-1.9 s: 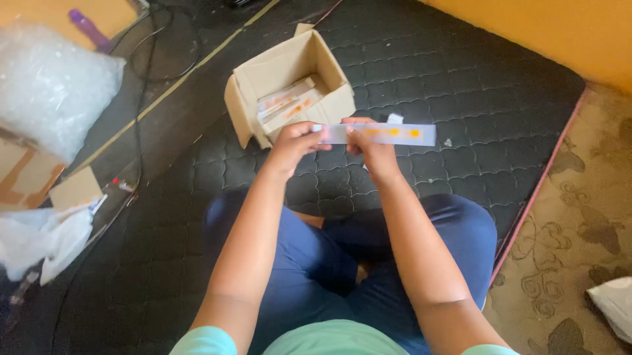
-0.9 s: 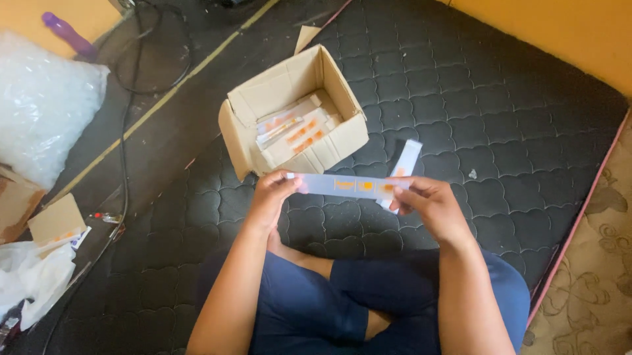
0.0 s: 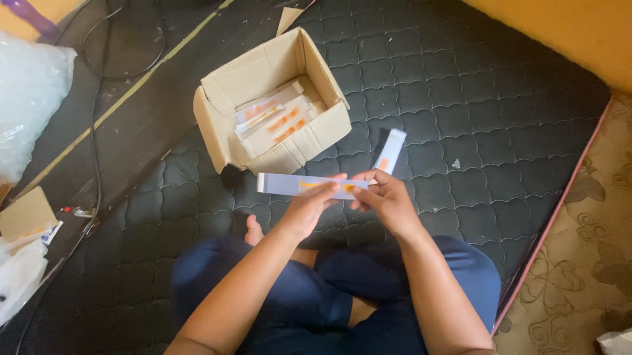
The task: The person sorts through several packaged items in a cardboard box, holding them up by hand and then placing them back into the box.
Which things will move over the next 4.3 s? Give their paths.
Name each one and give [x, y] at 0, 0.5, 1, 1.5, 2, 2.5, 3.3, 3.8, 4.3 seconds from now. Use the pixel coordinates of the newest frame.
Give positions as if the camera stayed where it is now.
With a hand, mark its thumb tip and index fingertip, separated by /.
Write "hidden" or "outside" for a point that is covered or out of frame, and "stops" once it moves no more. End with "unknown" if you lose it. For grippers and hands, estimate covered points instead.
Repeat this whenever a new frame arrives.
translucent plastic sleeve with orange print: [316, 186] [319, 184] [326, 177] [335, 170] [338, 167] stops
left hand: [338, 186]/[343, 175] [323, 177]/[333, 171] [313, 173]/[320, 166] [301, 167]/[300, 161] [293, 165]/[290, 163] [291, 164]/[288, 163] [287, 165]/[288, 162] [289, 167]/[289, 155] [292, 168]/[288, 156]
right hand: [355, 192]/[351, 180] [364, 185]/[363, 176] [371, 178]/[370, 170] [384, 171]/[383, 163] [386, 169]/[387, 162] [384, 170]/[386, 162] [394, 167]/[388, 164] [381, 169]/[392, 149] [385, 166]/[388, 159]

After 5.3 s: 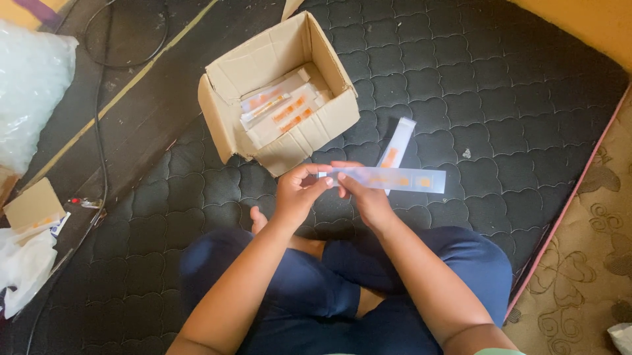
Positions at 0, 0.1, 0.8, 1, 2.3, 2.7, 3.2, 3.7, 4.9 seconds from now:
translucent plastic sleeve with orange print: [383, 178] [383, 178] [369, 172] [364, 170] [335, 159] [333, 157] [335, 155] [338, 155] [306, 177]
left hand: [330, 180]/[328, 168] [330, 181]/[328, 167] [320, 174]/[317, 163] [313, 171]/[310, 162] [287, 161]/[283, 150] [284, 159]/[279, 144] [286, 155]/[272, 135] [307, 155]/[307, 144] [334, 171]/[345, 162]
right hand: [340, 175]/[332, 163] [340, 175]/[333, 164] [356, 168]/[348, 159] [363, 165]/[353, 156] [383, 157]/[380, 146] [388, 159]/[384, 149] [389, 157]/[387, 146] [382, 159]/[379, 149] [350, 178]/[347, 169]

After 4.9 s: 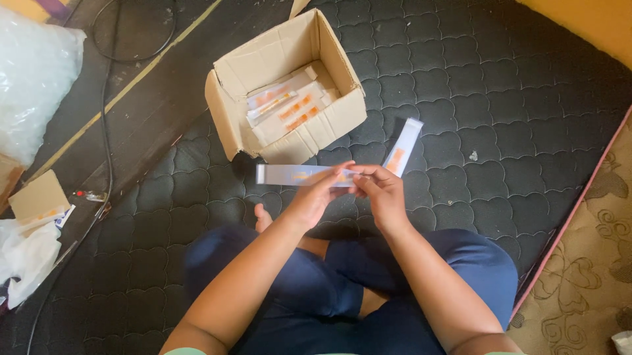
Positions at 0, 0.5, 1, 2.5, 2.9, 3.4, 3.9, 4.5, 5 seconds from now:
translucent plastic sleeve with orange print: [311, 176] [314, 173] [318, 168] [339, 150] [340, 150] [346, 152] [329, 169] [336, 172] [342, 185]
left hand: [340, 170]/[351, 161] [336, 166]/[346, 162] [333, 163]/[339, 158] [301, 144]/[294, 142] [303, 143]/[297, 138] [313, 145]/[306, 131] [319, 137]/[313, 125] [327, 149]/[321, 135] [337, 157]/[330, 142]
right hand: [356, 177]/[353, 168] [364, 173]/[361, 165] [372, 169]/[369, 161] [396, 157]/[392, 150] [397, 159]/[393, 152] [392, 168]/[392, 162] [340, 217]/[343, 223] [334, 196]/[332, 195] [335, 183]/[337, 194]

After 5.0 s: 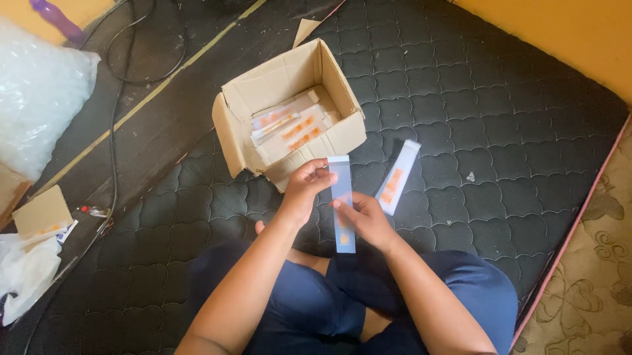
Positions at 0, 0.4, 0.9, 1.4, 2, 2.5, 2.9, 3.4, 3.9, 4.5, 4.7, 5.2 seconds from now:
translucent plastic sleeve with orange print: [342, 204] [344, 207] [346, 203] [338, 202] [336, 203] [336, 204] [337, 204] [340, 208] [340, 206] [342, 202] [345, 200] [350, 191]
left hand: [337, 177]/[330, 163] [339, 168]/[341, 167] [350, 163]/[349, 164] [338, 161]/[339, 162] [335, 160]/[335, 163] [334, 160]/[335, 164] [335, 160]/[335, 164] [339, 163]/[339, 168] [337, 161]/[337, 167] [332, 161]/[345, 160] [345, 176]/[349, 163] [351, 190]/[361, 172]
right hand: [335, 202]/[337, 213] [338, 199]/[339, 212] [345, 190]/[339, 201] [333, 210]/[332, 216] [330, 232]/[330, 231] [328, 249]/[333, 246] [325, 255]/[334, 251] [327, 261]/[332, 250] [325, 250]/[326, 243] [328, 242]/[324, 239] [334, 241]/[329, 238] [337, 232]/[330, 228]

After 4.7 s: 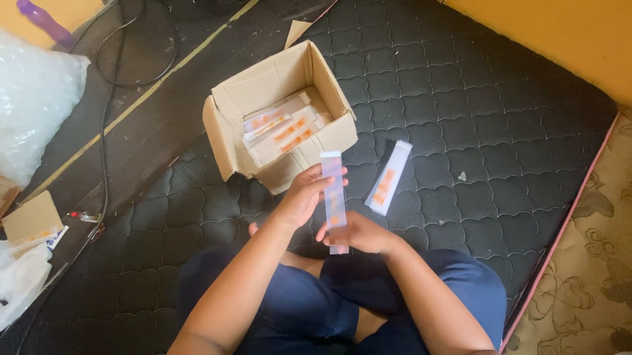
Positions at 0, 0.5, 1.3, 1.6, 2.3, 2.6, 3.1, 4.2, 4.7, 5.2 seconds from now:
translucent plastic sleeve with orange print: [335, 202] [340, 194] [342, 211] [342, 205] [330, 201] [329, 209] [352, 204] [385, 178] [385, 178] [389, 168]
left hand: [335, 178]/[339, 165] [341, 193]/[351, 174] [345, 202]/[356, 197] [346, 188]/[360, 193] [325, 174]/[343, 175] [323, 165]/[338, 165] [345, 154]/[353, 157] [389, 154]/[386, 149] [392, 154]/[382, 144] [360, 184]/[366, 173]
right hand: [324, 243]/[320, 241] [327, 234]/[321, 231] [328, 229]/[322, 225] [327, 230]/[320, 228] [323, 243]/[312, 238] [323, 252]/[313, 244] [354, 247]/[352, 242] [375, 202]/[379, 215] [377, 195]/[388, 208] [383, 185]/[391, 190]

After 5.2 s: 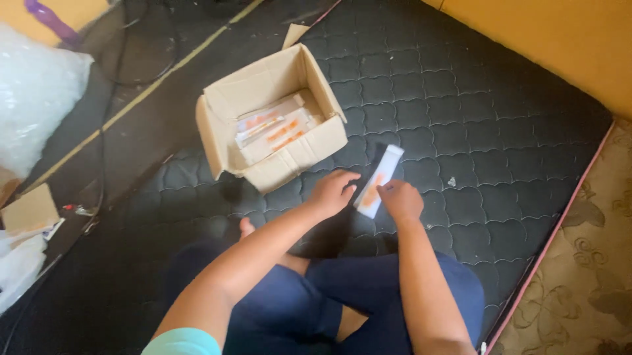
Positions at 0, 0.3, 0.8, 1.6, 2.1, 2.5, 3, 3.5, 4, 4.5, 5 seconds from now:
translucent plastic sleeve with orange print: [280, 132] [280, 132] [280, 132] [280, 132] [280, 132] [280, 132] [280, 132] [280, 132] [281, 132] [278, 128] [293, 128]
left hand: [353, 186]/[359, 175] [317, 204]/[323, 192] [271, 192]/[271, 176] [265, 131]/[262, 113] [280, 176]/[270, 162] [269, 176]/[265, 162] [261, 175]/[260, 161] [263, 170]/[261, 159] [259, 161]/[260, 156] [257, 147]/[261, 144] [262, 134]/[263, 128]
right hand: [376, 188]/[384, 193] [370, 192]/[374, 193] [333, 204]/[337, 198] [282, 108]/[280, 110] [312, 144]/[305, 138] [315, 147]/[307, 143] [320, 151]/[316, 149] [313, 138]/[309, 125] [310, 135]/[309, 134] [299, 106]/[294, 100] [334, 130]/[336, 126]

